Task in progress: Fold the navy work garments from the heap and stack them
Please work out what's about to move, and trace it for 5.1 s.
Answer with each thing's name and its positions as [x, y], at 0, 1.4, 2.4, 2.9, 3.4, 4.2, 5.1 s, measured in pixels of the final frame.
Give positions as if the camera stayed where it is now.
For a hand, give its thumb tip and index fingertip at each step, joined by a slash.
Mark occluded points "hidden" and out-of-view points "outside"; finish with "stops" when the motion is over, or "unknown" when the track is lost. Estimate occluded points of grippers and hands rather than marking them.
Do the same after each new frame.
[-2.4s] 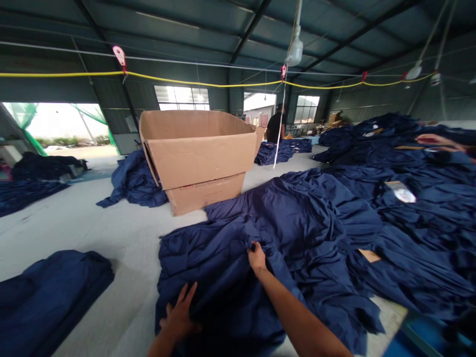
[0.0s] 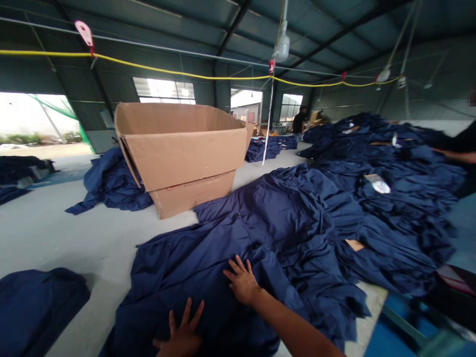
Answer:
navy work garment: [197, 293] [211, 256] [217, 264] [219, 265] [211, 276] [208, 285] [205, 298]
left hand: [193, 334]/[203, 302] [238, 252]/[239, 248] [262, 254]/[254, 242] [280, 276]/[261, 251] [240, 260]/[232, 244] [252, 269]/[239, 253] unknown
right hand: [231, 284]/[225, 269] [260, 253]/[259, 253] [273, 240]/[266, 234] [281, 263]/[277, 255] [257, 259]/[250, 249] [250, 259]/[243, 246] [252, 263]/[242, 258]

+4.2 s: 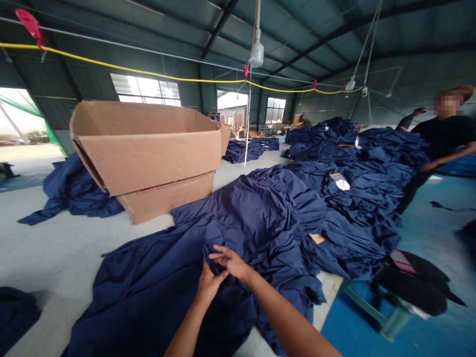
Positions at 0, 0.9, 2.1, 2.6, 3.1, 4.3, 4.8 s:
navy work garment: [175, 290] [172, 304] [175, 302] [173, 283] [169, 291] [176, 310] [172, 300]
right hand: [220, 260]/[215, 248] [223, 264]/[214, 259] [206, 294]/[205, 273] [196, 311]/[197, 285] [195, 311]/[191, 292] [238, 332]/[205, 336] [214, 289]/[214, 281]

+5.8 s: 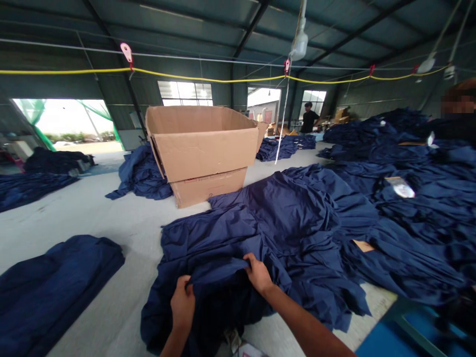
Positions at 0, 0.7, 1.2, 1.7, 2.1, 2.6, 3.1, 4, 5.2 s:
navy work garment: [212, 273] [210, 271] [212, 275] [211, 278] [212, 275] [212, 272] [212, 271] [215, 274] [209, 263]
left hand: [187, 285]/[190, 277] [187, 297]/[192, 283] [176, 303]/[183, 292] [179, 316]/[189, 306] [220, 328]/[222, 317] [218, 314]/[220, 309] [215, 325]/[222, 310] [181, 308]/[194, 303] [203, 286]/[198, 270]
right hand: [247, 267]/[242, 259] [256, 270]/[249, 254] [263, 273]/[257, 264] [266, 279]/[257, 266] [238, 316]/[229, 303] [226, 319]/[226, 302] [231, 321]/[228, 304] [265, 272]/[255, 267] [233, 255]/[233, 244]

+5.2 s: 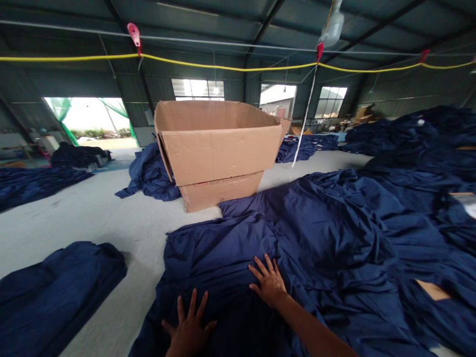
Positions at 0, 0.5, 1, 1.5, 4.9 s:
navy work garment: [219, 288] [222, 263] [225, 257] [230, 277] outside
left hand: [212, 319]/[206, 294] [216, 246]/[217, 239] [205, 228]/[209, 219] [196, 241]/[198, 237] outside
right hand: [249, 281]/[248, 264] [240, 229]/[238, 225] [244, 224]/[239, 219] [255, 229]/[250, 226] [224, 307]/[213, 301]

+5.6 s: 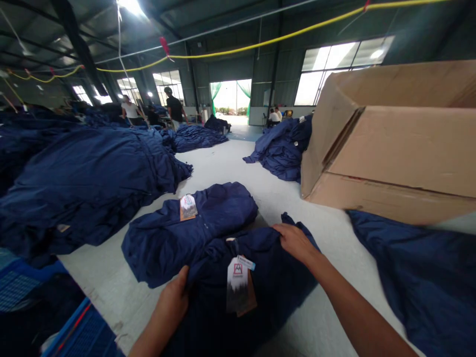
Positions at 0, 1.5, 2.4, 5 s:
navy work garment: [238, 293] [179, 223] hidden [264, 212]
navy work garment: [420, 278] [420, 278] outside outside
left hand: [187, 284]/[192, 269] [233, 241]/[237, 228] outside [354, 295]/[356, 290]
right hand: [284, 236]/[269, 231] [241, 224]/[238, 214] outside [431, 355]/[447, 339]

